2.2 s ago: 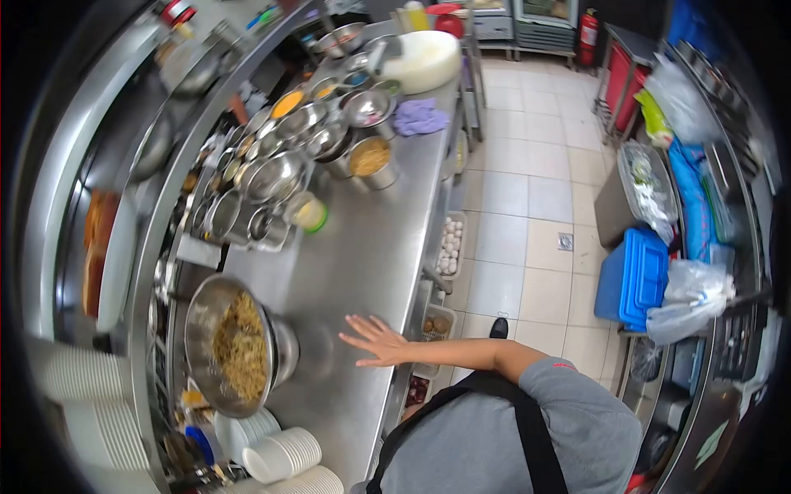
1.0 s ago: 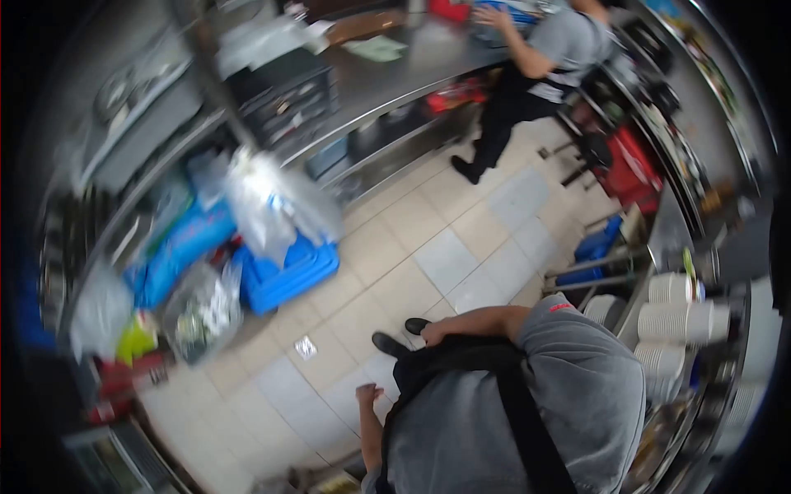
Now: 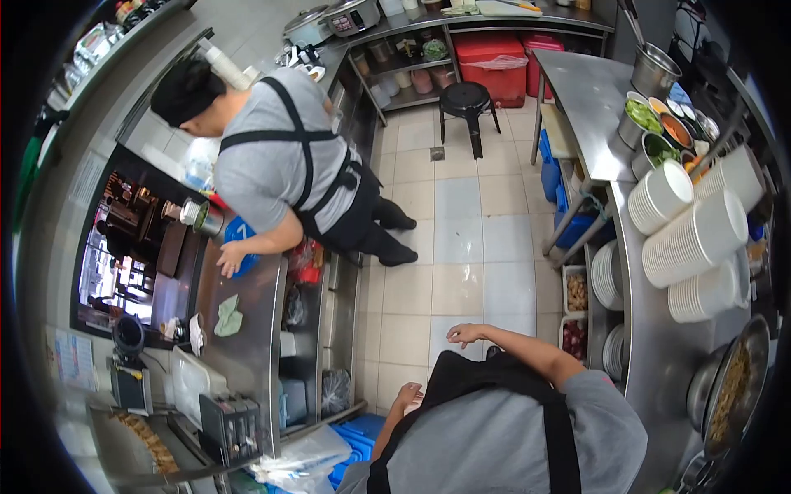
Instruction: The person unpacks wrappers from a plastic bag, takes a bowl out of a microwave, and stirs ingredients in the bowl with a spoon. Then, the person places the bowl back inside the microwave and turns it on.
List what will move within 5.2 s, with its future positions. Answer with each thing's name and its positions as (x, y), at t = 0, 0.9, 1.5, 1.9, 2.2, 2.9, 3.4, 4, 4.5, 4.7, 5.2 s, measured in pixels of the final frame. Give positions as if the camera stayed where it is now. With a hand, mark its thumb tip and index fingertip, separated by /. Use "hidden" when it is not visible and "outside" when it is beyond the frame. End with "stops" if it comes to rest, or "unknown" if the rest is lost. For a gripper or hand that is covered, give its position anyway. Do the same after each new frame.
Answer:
clear plastic bag with marker writing: hidden (331, 175) (331, 175) (334, 170) (334, 182) (347, 140) (388, 106) (417, 92) (446, 68) (509, 75) (540, 177)
stack of round pale wrappers: hidden (331, 174) (331, 174) (334, 169) (334, 181) (347, 139) (387, 104) (416, 91) (446, 68) (507, 75) (540, 175)
left hand: (420, 383)/(420, 385) (401, 136)/(404, 141) (343, 158)/(333, 168) (318, 163)/(306, 165) (311, 166)/(298, 169) (310, 170)/(297, 174) (316, 164)/(303, 169) (336, 167)/(327, 177) (439, 61)/(454, 68) (501, 66)/(512, 81) (584, 149)/(573, 171)
right hand: (447, 340)/(448, 337) (527, 258)/(525, 264) (407, 112)/(404, 117) (342, 151)/(346, 156) (332, 173)/(336, 177) (347, 126)/(344, 132) (388, 90)/(387, 98) (418, 79)/(416, 86) (461, 46)/(460, 50) (521, 66)/(529, 71) (502, 157)/(513, 192)

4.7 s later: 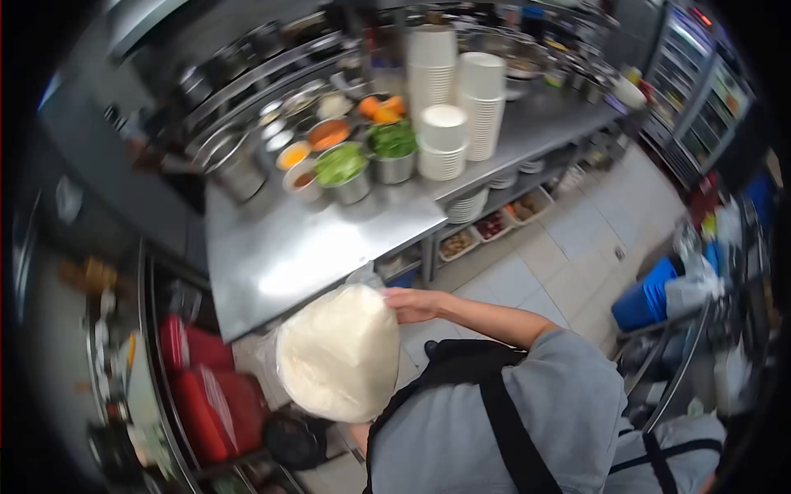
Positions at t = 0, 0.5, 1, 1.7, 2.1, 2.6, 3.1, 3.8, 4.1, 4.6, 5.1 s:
clear plastic bag with marker writing: (336, 351) (507, 248) (530, 213) (563, 146) (563, 104) stops
stack of round pale wrappers: (339, 352) (509, 247) (531, 212) (565, 144) (564, 105) stops
left hand: (314, 368)/(338, 346) (469, 204)/(502, 209) (513, 178)/(525, 189) (555, 129)/(554, 129) (554, 112)/(547, 101) (574, 116)/(573, 116) (562, 105)/(560, 105) (567, 112)/(564, 109) stops
right hand: (381, 303)/(360, 300) (552, 265)/(561, 248) (565, 196)/(568, 193) (591, 137)/(589, 135) (587, 108)/(585, 103) (580, 116)/(579, 115) (576, 109)/(576, 106) (571, 110)/(569, 107) stops

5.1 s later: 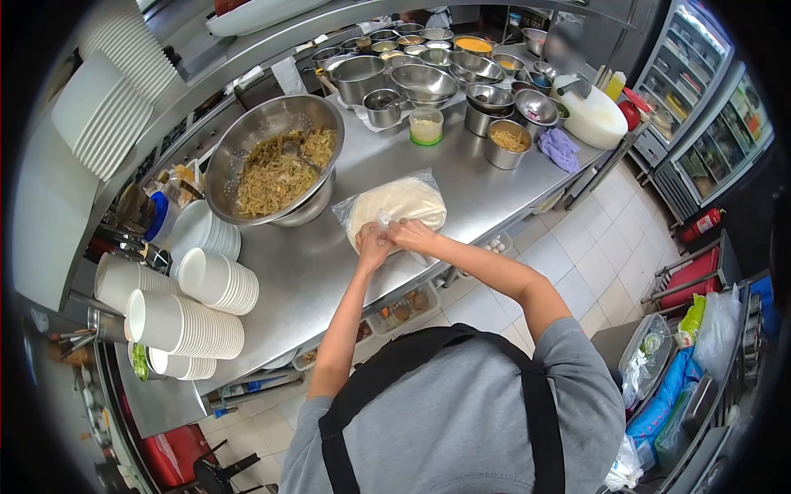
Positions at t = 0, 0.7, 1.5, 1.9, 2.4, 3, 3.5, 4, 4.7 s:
left hand: (394, 241)/(388, 237) (389, 236)/(380, 226) (391, 239)/(386, 233) (394, 241)/(393, 238) (398, 244)/(394, 242) (401, 249)/(397, 246) (401, 249)/(398, 245) (399, 259)/(399, 250) (390, 237)/(388, 230)
right hand: (396, 239)/(398, 233) (393, 242)/(391, 236) (400, 246)/(389, 237) (399, 239)/(389, 231) (404, 242)/(400, 238) (404, 245)/(403, 240) (410, 249)/(406, 247) (428, 224)/(422, 218) (421, 228)/(422, 221)

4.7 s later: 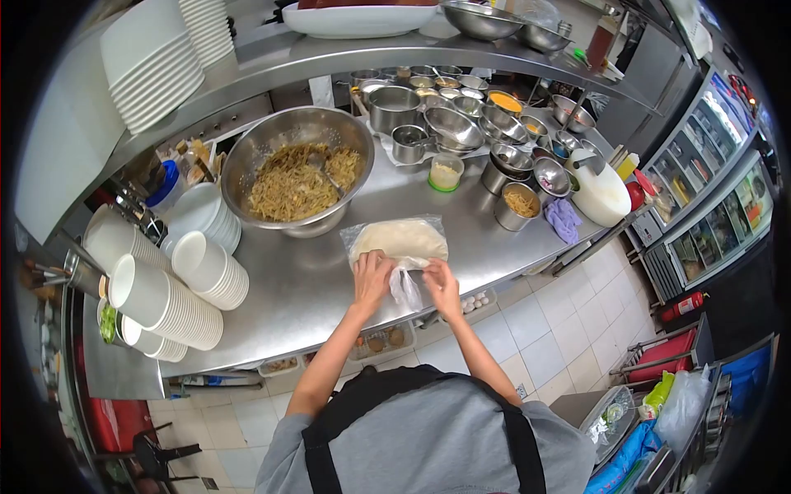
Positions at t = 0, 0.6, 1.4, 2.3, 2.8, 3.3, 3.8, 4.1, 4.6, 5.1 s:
clear plastic bag with marker writing: (397, 247) (397, 250) (396, 255) (396, 258) (399, 261) (397, 266) (397, 260) stops
stack of round pale wrappers: (398, 243) (401, 248) (400, 253) (398, 254) (400, 252) (400, 256) (399, 257) (398, 263) (398, 264) (405, 259)
left hand: (394, 274)/(395, 267) (392, 283)/(391, 280) (391, 303)/(383, 298) (401, 310)/(394, 308) (389, 294)/(386, 287) (362, 292)/(366, 297) (360, 280)/(365, 282) (365, 275)/(366, 284) (379, 280)/(349, 262) (372, 269)/(372, 264)
right hand: (425, 272)/(427, 265) (411, 280)/(415, 272) (454, 276)/(455, 269) (422, 284)/(426, 284) (441, 279)/(438, 275) (434, 303)/(441, 282) (454, 266)/(443, 269) (448, 258)/(442, 259) (413, 308)/(411, 291) (386, 295)/(387, 276)

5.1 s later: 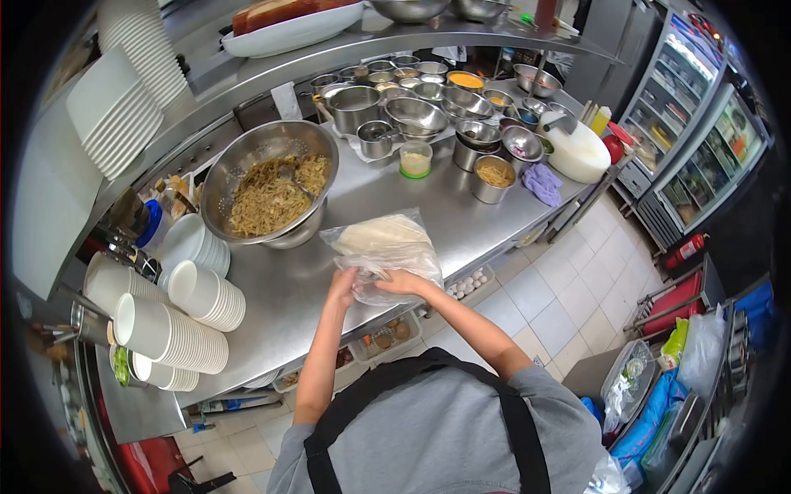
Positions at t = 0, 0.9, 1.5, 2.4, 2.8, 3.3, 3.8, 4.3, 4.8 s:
clear plastic bag with marker writing: (386, 252) (425, 264) (431, 262) (371, 295) (323, 294) (343, 259) (362, 269) (362, 269) hidden
stack of round pale wrappers: (386, 249) hidden hidden hidden hidden hidden (301, 309) (281, 338) hidden
left hand: (357, 265)/(356, 260) (414, 203)/(409, 206) (370, 241)/(372, 247) (289, 298)/(291, 272) (266, 328)/(250, 308) (278, 337)/(256, 315) (278, 339)/(259, 326) (253, 438)/(228, 441) outside

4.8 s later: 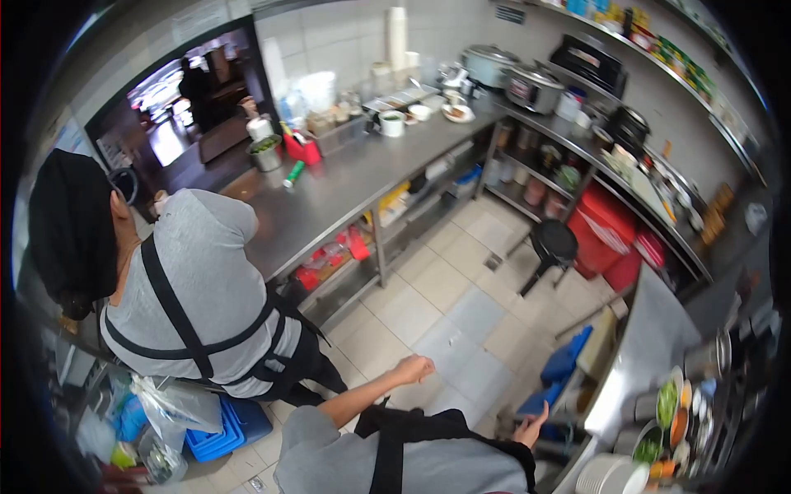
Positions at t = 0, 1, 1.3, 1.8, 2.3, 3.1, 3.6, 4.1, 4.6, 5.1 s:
black microwave door: (583, 61) (583, 61) (583, 61) (583, 61) (583, 61) (542, 56) (542, 59) (541, 59) (538, 58) (536, 52)
small white bowl: hidden hidden hidden hidden hidden (581, 57) (578, 59) (578, 59) (579, 60) (583, 77)
left hand: (435, 371)/(432, 371) (455, 124)/(460, 119) (509, 95)/(512, 94) (542, 77)/(544, 78) (574, 79)/(574, 77) (559, 70)/(554, 61) (557, 72)/(550, 62) (556, 70)/(547, 62) stops
right hand: (522, 419)/(543, 407) (495, 182)/(492, 175) (545, 119)/(547, 119) (605, 86)/(613, 88) (609, 89)/(614, 92) (580, 61)/(589, 60) (574, 61)/(577, 55) (577, 61)/(576, 54) (581, 65)/(577, 56) (587, 86)/(580, 75)

